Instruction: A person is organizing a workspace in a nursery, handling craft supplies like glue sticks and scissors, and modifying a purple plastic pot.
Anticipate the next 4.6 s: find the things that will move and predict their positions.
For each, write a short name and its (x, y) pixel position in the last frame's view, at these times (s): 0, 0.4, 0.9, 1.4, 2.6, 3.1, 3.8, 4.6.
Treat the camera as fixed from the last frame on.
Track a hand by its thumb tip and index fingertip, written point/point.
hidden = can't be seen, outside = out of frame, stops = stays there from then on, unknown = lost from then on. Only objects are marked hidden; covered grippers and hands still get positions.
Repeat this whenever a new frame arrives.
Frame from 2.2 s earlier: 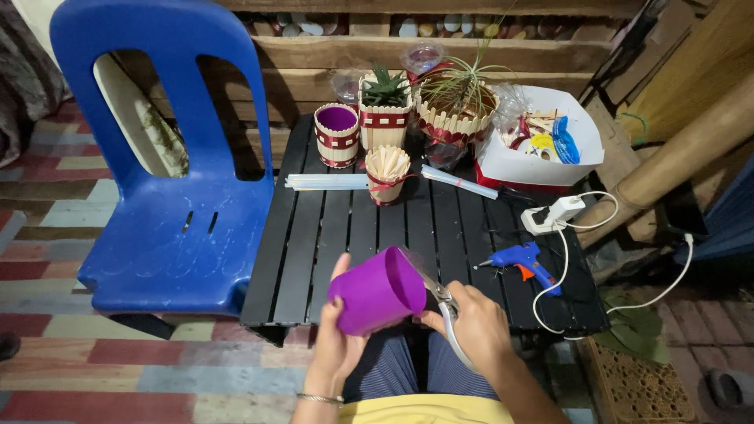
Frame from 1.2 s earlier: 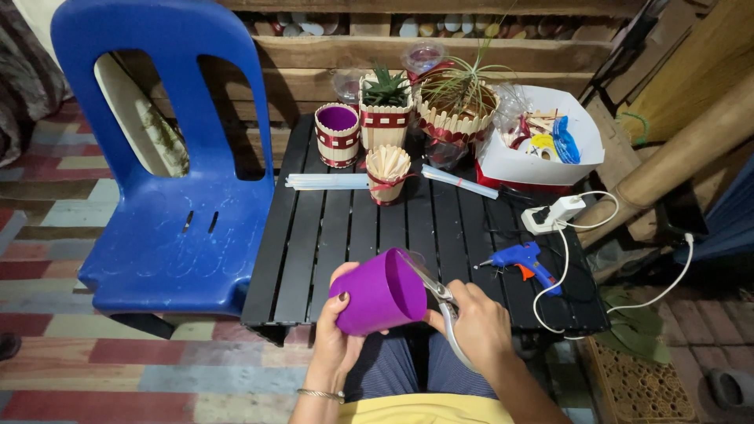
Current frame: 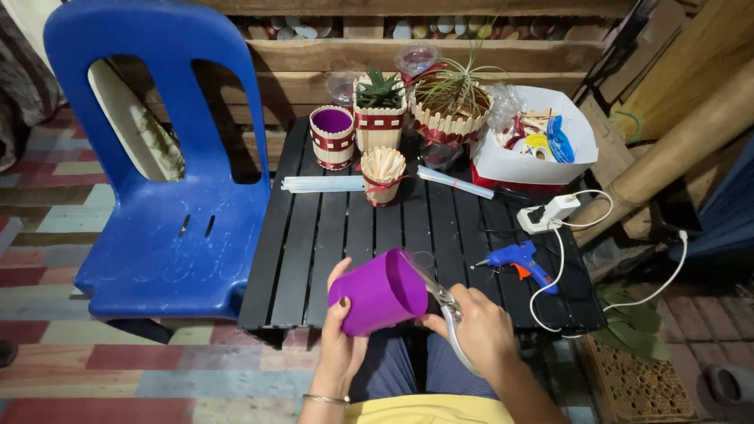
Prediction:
left hand: (348, 299)/(348, 263) (347, 301)/(358, 274) (344, 297)/(362, 274) (349, 298)/(370, 279) (347, 305)/(347, 269) (345, 302)/(351, 271) (341, 296)/(359, 269) (343, 299)/(351, 268)

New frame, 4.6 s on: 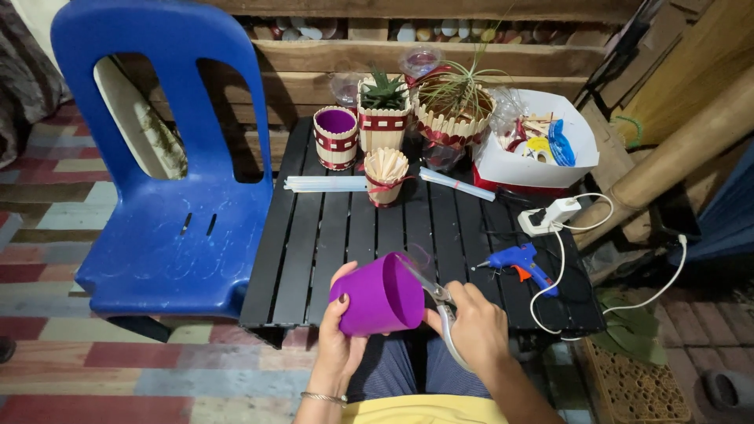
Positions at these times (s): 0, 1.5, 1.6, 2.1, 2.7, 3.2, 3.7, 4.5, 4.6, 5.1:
left hand: (346, 296)/(354, 267) (347, 297)/(358, 274) (346, 296)/(359, 275) (344, 292)/(362, 274) (349, 293)/(369, 278) (339, 295)/(342, 261) (345, 297)/(348, 264) (350, 296)/(361, 270) (351, 295)/(362, 269) (354, 292)/(370, 272)

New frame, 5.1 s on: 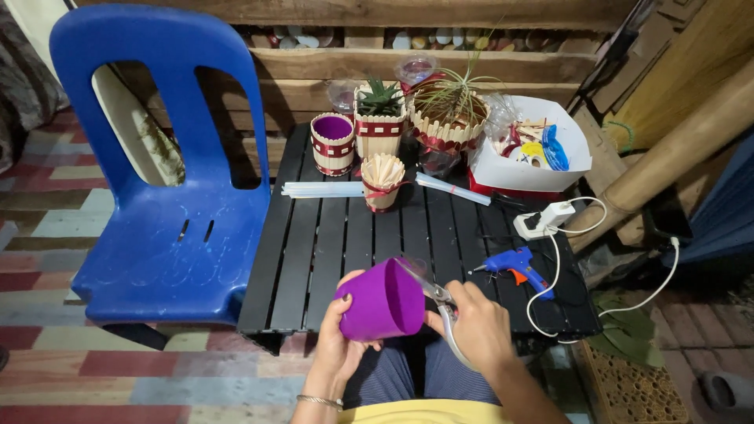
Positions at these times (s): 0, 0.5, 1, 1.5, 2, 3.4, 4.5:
left hand: (352, 298)/(368, 277) (352, 295)/(370, 280) (348, 300)/(354, 269) (348, 299)/(359, 273) (352, 297)/(371, 278) (342, 293)/(363, 276) (335, 295)/(353, 275)

